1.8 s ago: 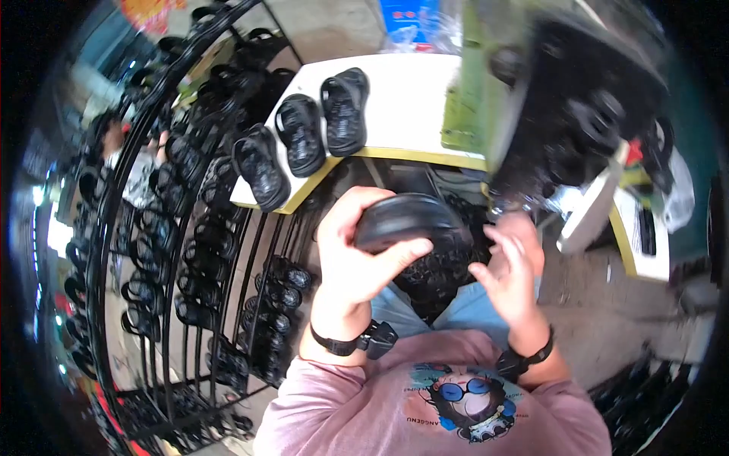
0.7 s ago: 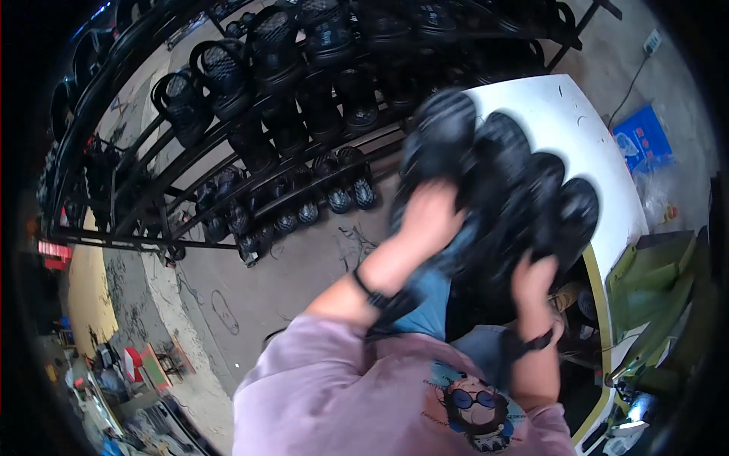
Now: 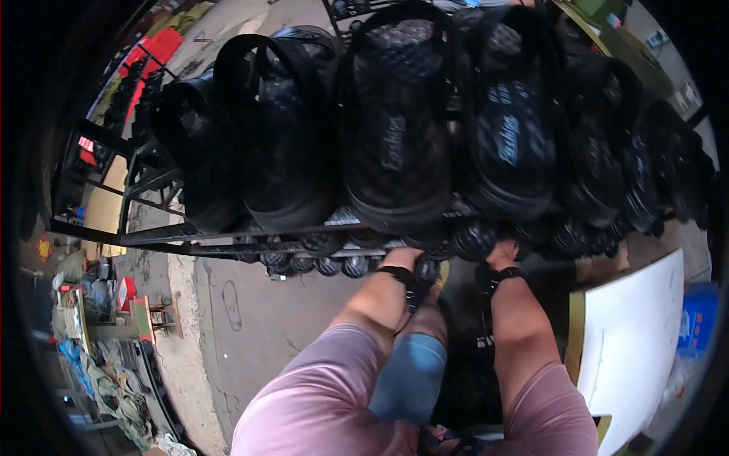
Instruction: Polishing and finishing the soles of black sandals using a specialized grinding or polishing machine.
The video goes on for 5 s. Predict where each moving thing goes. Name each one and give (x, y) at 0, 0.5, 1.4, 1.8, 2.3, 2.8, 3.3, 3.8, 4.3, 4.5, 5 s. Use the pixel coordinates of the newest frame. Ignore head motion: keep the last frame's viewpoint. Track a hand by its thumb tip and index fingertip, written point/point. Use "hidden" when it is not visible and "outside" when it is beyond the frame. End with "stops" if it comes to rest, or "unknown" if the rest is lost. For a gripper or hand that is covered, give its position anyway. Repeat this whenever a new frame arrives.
black sandal: hidden hidden hidden (382, 313) (617, 325) (611, 405) hidden hidden outside outside outside
black sandal: hidden hidden hidden (409, 305) (622, 403) (640, 403) stops
left hand: (423, 220)/(413, 203) (346, 313)/(341, 305) (416, 258)/(397, 245) (386, 294)/(386, 289) (630, 370)/(630, 343) (560, 437)/(581, 440) outside outside outside unknown
right hand: (490, 244)/(495, 234) (477, 318)/(502, 297) (603, 376)/(633, 354) (585, 364)/(616, 343) outside outside outside outside outside outside outside

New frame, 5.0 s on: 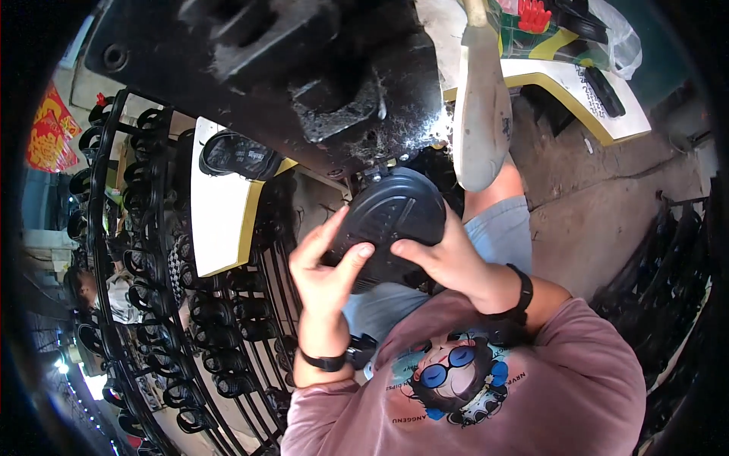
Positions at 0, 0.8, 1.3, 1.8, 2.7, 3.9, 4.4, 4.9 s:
black sandal: (390, 222) (418, 219) (392, 208) (397, 210) (268, 280) (204, 218) stops
black sandal: (240, 156) (240, 156) (240, 156) (240, 156) (240, 156) (395, 274) (503, 195) (511, 191)
left hand: (372, 246)/(345, 209) (415, 234)/(388, 199) (296, 245)/(321, 208) (395, 226)/(375, 201) (256, 328)/(217, 315) (421, 301)/(404, 233) (454, 228)/(431, 185) (486, 215)/(482, 200)
right hand: (389, 243)/(400, 195) (448, 319)/(449, 300) (456, 204)/(443, 168) (383, 257)/(376, 208) (470, 166)/(470, 134) (454, 262)/(416, 187) (548, 270)/(505, 200) (575, 221)/(548, 180)

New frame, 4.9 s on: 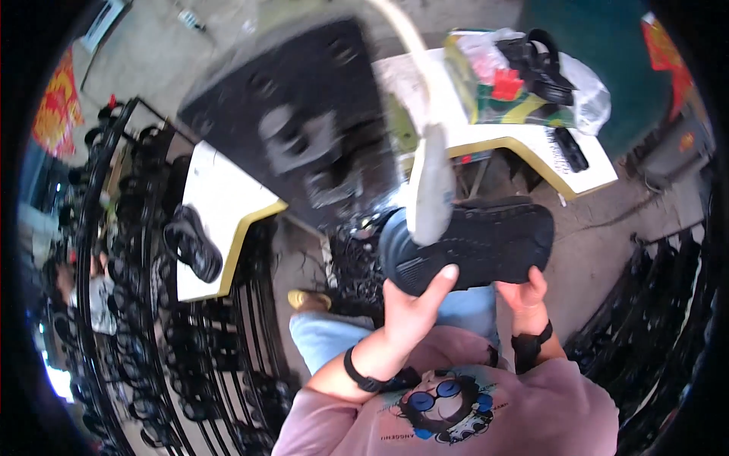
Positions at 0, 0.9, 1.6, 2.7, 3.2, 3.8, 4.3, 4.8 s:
black sandal: (467, 245) (354, 274) (374, 273) (394, 240) (367, 242) (394, 250) (402, 263) (397, 255)
left hand: (446, 266)/(443, 253) (267, 302)/(268, 259) (363, 310)/(339, 275) (326, 279)/(330, 241) (363, 273)/(345, 245) (366, 270)/(348, 242) (404, 266)/(383, 242) (372, 259)/(359, 241)
right hand: (533, 270)/(509, 235) (419, 296)/(415, 253) (396, 280)/(398, 251) (423, 262)/(417, 231) (344, 295)/(338, 256) (411, 260)/(407, 221) (414, 283)/(422, 243) (416, 261)/(419, 219)

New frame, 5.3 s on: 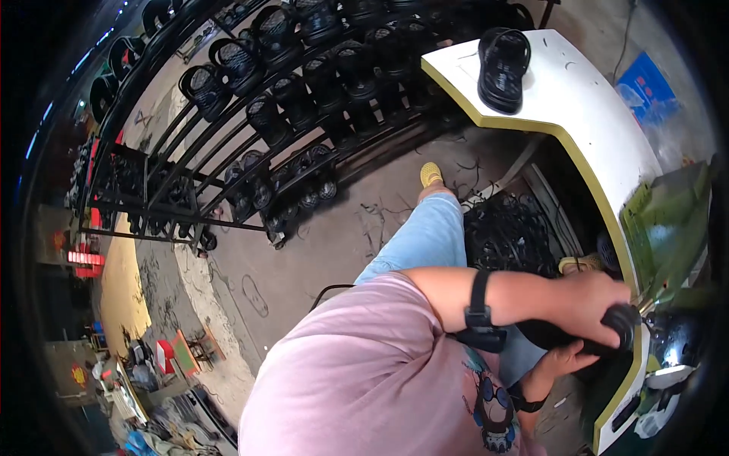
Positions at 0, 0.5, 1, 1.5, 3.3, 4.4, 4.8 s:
black sandal: (502, 70) (502, 70) (502, 70) (518, 67) hidden hidden hidden
black sandal: (587, 331) (583, 318) (574, 99) (566, 70) hidden hidden hidden
black sandal: hidden hidden hidden hidden (299, 213) (525, 105) (562, 316)
black sandal: hidden hidden hidden hidden (322, 200) (553, 81) (553, 81)
left hand: (608, 342)/(616, 310) (622, 313)/(617, 284) (567, 149)/(576, 145) (425, 191)/(433, 173) (305, 210)/(300, 214) (501, 155)/(519, 139) (552, 344)/(576, 298)
right hand: (583, 341)/(607, 335) (596, 329)/(610, 322) (596, 162)/(612, 151) (536, 65)/(541, 64) (464, 250)/(472, 251) (526, 313)/(533, 304) (535, 345)/(573, 296)

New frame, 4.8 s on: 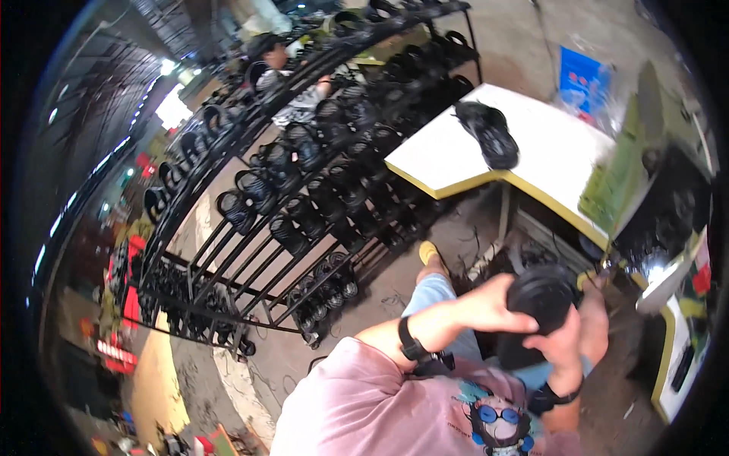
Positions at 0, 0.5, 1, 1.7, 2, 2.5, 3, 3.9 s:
black sandal: (538, 310) (613, 348) (614, 319) (551, 275) (551, 279) (571, 309) (583, 309) (562, 286)
left hand: (530, 333)/(544, 289) (607, 349)/(621, 319) (588, 318)/(597, 299) (519, 182)/(512, 155) (552, 274)/(569, 242) (551, 318)/(561, 284) (562, 315)/(569, 286) (563, 295)/(571, 267)
right hand: (523, 344)/(548, 292) (556, 420)/(565, 380) (626, 384)/(634, 353) (560, 323)/(581, 297) (544, 297)/(559, 276) (585, 295)/(607, 293) (538, 351)/(561, 347) (546, 289)/(560, 269)

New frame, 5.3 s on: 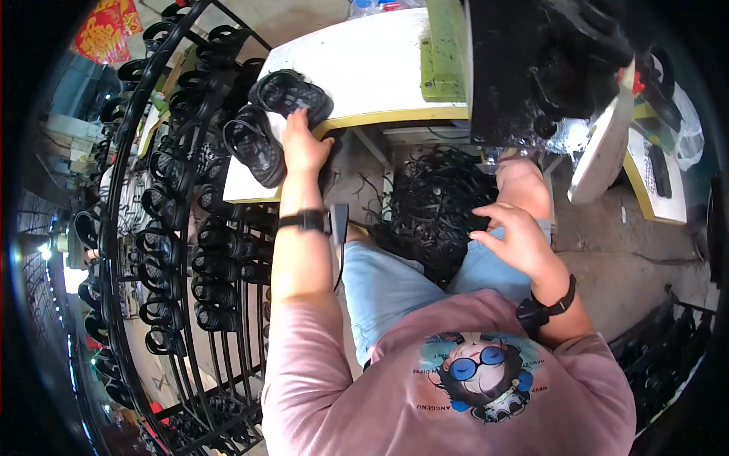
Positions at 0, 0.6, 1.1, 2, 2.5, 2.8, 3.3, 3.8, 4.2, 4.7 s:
black sandal: (292, 98) (471, 263) (557, 217) (466, 209) (505, 224) (515, 205) (519, 204) (465, 200) (490, 203) (451, 221)
left hand: (315, 135)/(299, 113) (473, 310)/(483, 232) (525, 228)/(520, 194) (404, 225)/(383, 163) (476, 256)/(445, 201) (489, 240)/(482, 187) (431, 228)/(427, 189) (418, 187)/(393, 158) (474, 217)/(453, 192) (422, 192)/(396, 165)
right hand: (477, 237)/(479, 214) (468, 298)/(491, 243) (549, 297)/(528, 254) (465, 240)/(470, 186) (513, 215)/(518, 192) (495, 204)/(520, 149) (531, 240)/(525, 208) (434, 234)/(433, 199) (470, 238)/(506, 191) (482, 224)/(496, 187)

